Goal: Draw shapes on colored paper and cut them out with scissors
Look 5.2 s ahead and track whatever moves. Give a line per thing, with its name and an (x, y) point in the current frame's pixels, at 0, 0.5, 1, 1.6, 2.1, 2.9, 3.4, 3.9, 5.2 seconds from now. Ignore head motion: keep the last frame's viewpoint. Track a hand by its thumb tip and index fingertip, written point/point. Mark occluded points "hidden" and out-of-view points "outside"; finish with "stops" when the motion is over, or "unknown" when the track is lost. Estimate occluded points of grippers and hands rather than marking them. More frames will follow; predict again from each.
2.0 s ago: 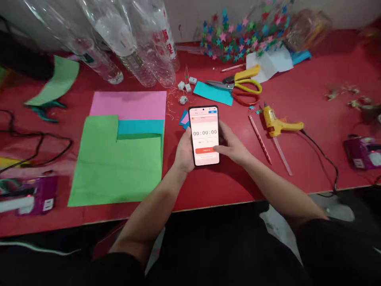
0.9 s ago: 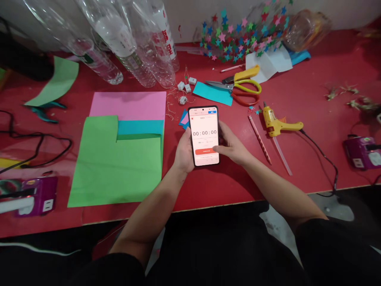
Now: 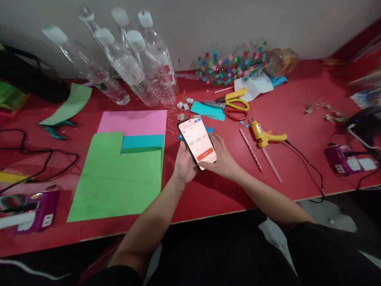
black smartphone: (198, 143) (209, 140) (307, 123) (305, 134) stops
stack of pink and blue paper pieces: (181, 136) (181, 136) (181, 136) (181, 136) (200, 137) (204, 140) (239, 140) (242, 172) (208, 157)
pink pencil: (251, 149) (251, 149) (251, 149) (251, 149) (251, 149) (251, 149) (251, 149) (251, 149) (228, 139)
left hand: (182, 138)/(204, 135) (199, 150)/(220, 137) (213, 158)/(220, 148) (200, 164)/(200, 157) (207, 163)/(203, 148) (196, 158)/(201, 149) (220, 170)/(219, 154) (223, 153)/(229, 144) (200, 161)/(197, 153)
right hand: (197, 164)/(204, 134) (212, 166)/(216, 130) (301, 138)/(332, 119) (251, 136)/(254, 121) (197, 137)/(202, 131) (203, 131)/(201, 124) (241, 130)/(248, 125) (242, 165)/(236, 159) (235, 146)/(232, 146)

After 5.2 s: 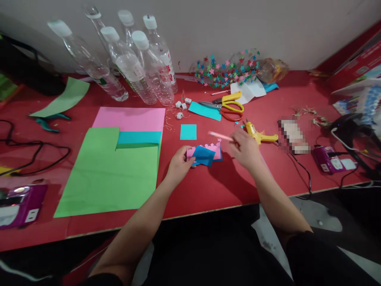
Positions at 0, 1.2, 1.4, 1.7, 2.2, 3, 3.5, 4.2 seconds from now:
left hand: (196, 157)/(194, 151) (205, 170)/(208, 162) stops
right hand: (230, 144)/(227, 144) (215, 138)/(211, 146) (206, 145)/(207, 149) (205, 151)/(205, 151) (209, 153)/(209, 152) stops

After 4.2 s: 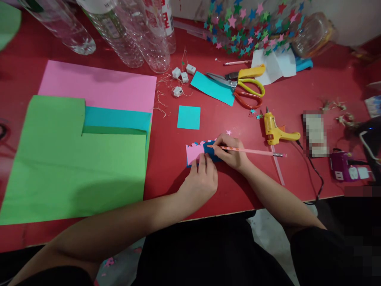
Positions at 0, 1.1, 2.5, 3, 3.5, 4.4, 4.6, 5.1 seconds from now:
pink pencil: (247, 150) (251, 151) (249, 150) (244, 156) (245, 158) (251, 158) (250, 159) (247, 162)

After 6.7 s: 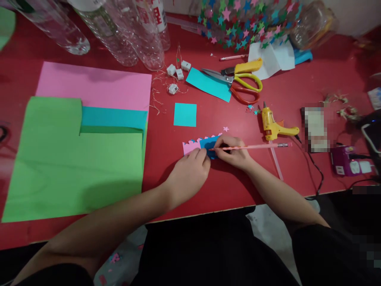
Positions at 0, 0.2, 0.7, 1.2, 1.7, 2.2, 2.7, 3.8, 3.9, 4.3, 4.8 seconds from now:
pink pencil: (250, 147) (250, 146) (250, 152) (248, 152) (249, 154) (251, 155) (253, 154) (249, 160) (250, 160) (253, 160) (250, 164)
left hand: (202, 164)/(204, 160) (198, 162)/(206, 156) (194, 165)/(204, 157) stops
right hand: (216, 149)/(218, 153) (216, 149)/(217, 151) (215, 152)/(215, 155) (214, 154)/(216, 158) (213, 150)/(216, 154) (215, 151)/(217, 154) (217, 153)/(219, 157) (214, 153)/(215, 157) (215, 153)/(216, 157) (216, 151)/(219, 154) (214, 156)/(216, 160)

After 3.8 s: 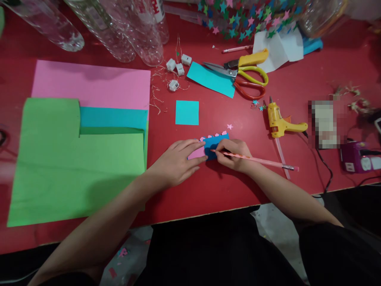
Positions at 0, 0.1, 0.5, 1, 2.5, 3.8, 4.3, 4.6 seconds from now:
pink pencil: (255, 159) (256, 159) (260, 159) (256, 163) (250, 145) (258, 146) stops
left hand: (198, 165)/(207, 158) (198, 165)/(207, 158) (197, 166)/(207, 158) (198, 165)/(207, 158) (207, 160)/(210, 152) (206, 170)/(214, 153) stops
right hand: (218, 151)/(219, 156) (219, 151)/(221, 155) (220, 149)/(223, 153) (218, 155)/(220, 159) (216, 142)/(218, 141) (223, 145)/(224, 147) stops

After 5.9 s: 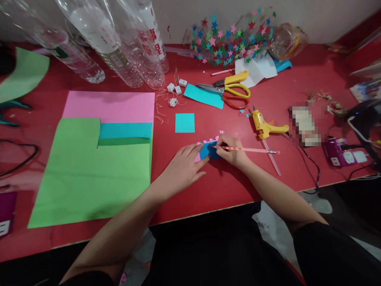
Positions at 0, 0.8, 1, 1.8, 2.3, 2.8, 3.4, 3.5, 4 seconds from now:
pink pencil: (246, 149) (247, 151) (245, 152) (240, 154) (244, 153) (247, 152) (246, 156) (244, 156) (241, 157)
right hand: (217, 147)/(219, 149) (217, 149)/(219, 151) (215, 148)/(217, 151) (211, 149)/(211, 151) (215, 147)/(217, 151) (218, 147)/(220, 149) (216, 148)/(218, 152) (215, 149)/(217, 153) (214, 151)/(215, 155)

